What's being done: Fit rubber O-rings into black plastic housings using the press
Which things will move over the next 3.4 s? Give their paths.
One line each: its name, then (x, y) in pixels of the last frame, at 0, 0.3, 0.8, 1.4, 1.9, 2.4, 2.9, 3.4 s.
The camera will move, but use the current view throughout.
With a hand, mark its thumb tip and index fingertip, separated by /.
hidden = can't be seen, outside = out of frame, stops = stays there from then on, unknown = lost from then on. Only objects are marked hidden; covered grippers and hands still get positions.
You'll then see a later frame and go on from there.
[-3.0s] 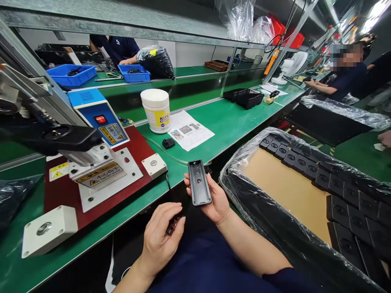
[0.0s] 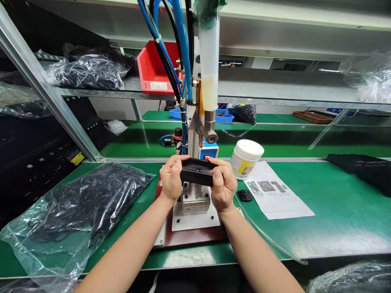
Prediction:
black plastic cover shell: (197, 170) (201, 170) (198, 188) outside outside outside outside outside
black plastic housing with ports: (197, 178) (200, 176) (194, 192) outside outside outside outside outside
left hand: (178, 161)/(189, 160) (177, 161)/(186, 156) (161, 179)/(179, 170) (206, 279)/outside (218, 283)/outside (226, 283)/outside (232, 280)/outside (239, 272)/outside
right hand: (216, 173)/(209, 176) (214, 177)/(212, 168) (214, 212)/(223, 172) (268, 266)/(259, 289) outside outside outside outside/(286, 284)

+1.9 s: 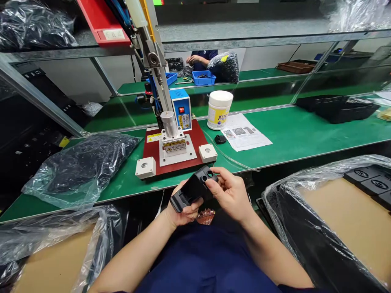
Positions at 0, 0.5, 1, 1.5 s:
black plastic cover shell: (194, 189) (196, 189) (204, 187) (219, 182)
black plastic housing with ports: (195, 189) (197, 189) (205, 189) (219, 186)
left hand: (193, 180)/(203, 193) (198, 178)/(204, 196) (202, 177)/(215, 195) (207, 174)/(221, 185)
right hand: (205, 180)/(205, 174) (211, 183)/(209, 175) (222, 176)/(219, 172) (242, 170)/(233, 168)

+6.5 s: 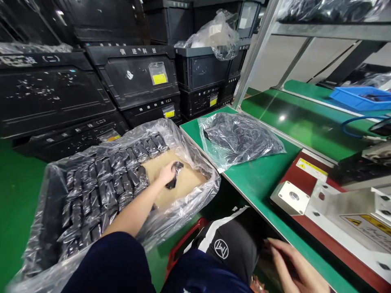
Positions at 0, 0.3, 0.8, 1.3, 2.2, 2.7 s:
black plastic cover shell: (173, 174) (186, 180) hidden hidden hidden hidden
black plastic housing with ports: (173, 174) (186, 180) hidden hidden hidden hidden
bunch of clear plastic wrappers: hidden hidden (177, 169) (186, 197) (178, 180) (182, 177)
black plastic housing: hidden hidden (140, 170) (152, 169) (140, 174) (151, 166)
left hand: (173, 167)/(175, 161) (182, 175)/(186, 168) (165, 175)/(164, 168) (151, 165)/(153, 162) (136, 165)/(133, 167) (148, 156)/(147, 158)
right hand: (272, 255)/(268, 244) (198, 183)/(198, 173) (184, 170)/(180, 169) (173, 181)/(172, 176) (171, 166)/(178, 176) (179, 164)/(186, 173)

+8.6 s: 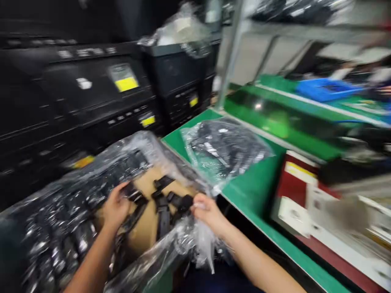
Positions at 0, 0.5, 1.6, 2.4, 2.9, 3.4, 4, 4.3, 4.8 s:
bunch of clear plastic wrappers: (200, 236) hidden (189, 210) (184, 241) (190, 240) (193, 238) (184, 246) (195, 237) (190, 250)
black plastic housing: hidden hidden (132, 217) (160, 220) (156, 227) stops
black plastic housing: hidden hidden hidden (102, 261) (109, 260) (120, 215) (159, 215) (121, 224) (119, 228)
black plastic housing: hidden hidden hidden hidden hidden (125, 255) (125, 255) (125, 255) (133, 228)

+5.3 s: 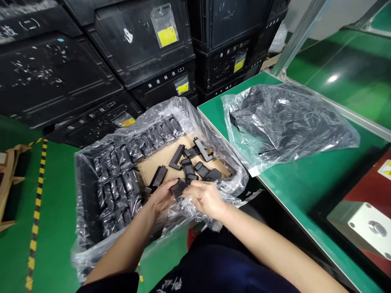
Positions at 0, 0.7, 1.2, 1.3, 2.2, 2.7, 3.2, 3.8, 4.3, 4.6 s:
bunch of clear plastic wrappers: (211, 213) (204, 198) (212, 224) (211, 226) (202, 193) (217, 194) (226, 182) (219, 218) (202, 208) (191, 203)
black plastic housing: (134, 182) (136, 176) (152, 179) (170, 183) (172, 177) (177, 190) (177, 190) hidden hidden hidden
black plastic housing: hidden hidden hidden (134, 175) (134, 175) (136, 174) (152, 173) (188, 179) (180, 177) (177, 173)
left hand: (179, 179)/(179, 180) (143, 172)/(135, 168) (152, 165)/(147, 160) (168, 167)/(164, 162) (162, 172)/(164, 171) (141, 172)/(129, 169) (151, 163)/(147, 156) (185, 180)/(185, 164) (182, 183)/(183, 168) (179, 185)/(177, 169)
right hand: (186, 195)/(182, 197) (203, 177)/(200, 179) (198, 198)/(197, 193) (190, 201)/(193, 192) (194, 169)/(191, 172) (210, 164)/(211, 171) (233, 159)/(237, 171) (196, 187)/(195, 173) (188, 180)/(188, 175) (184, 180)/(184, 183)

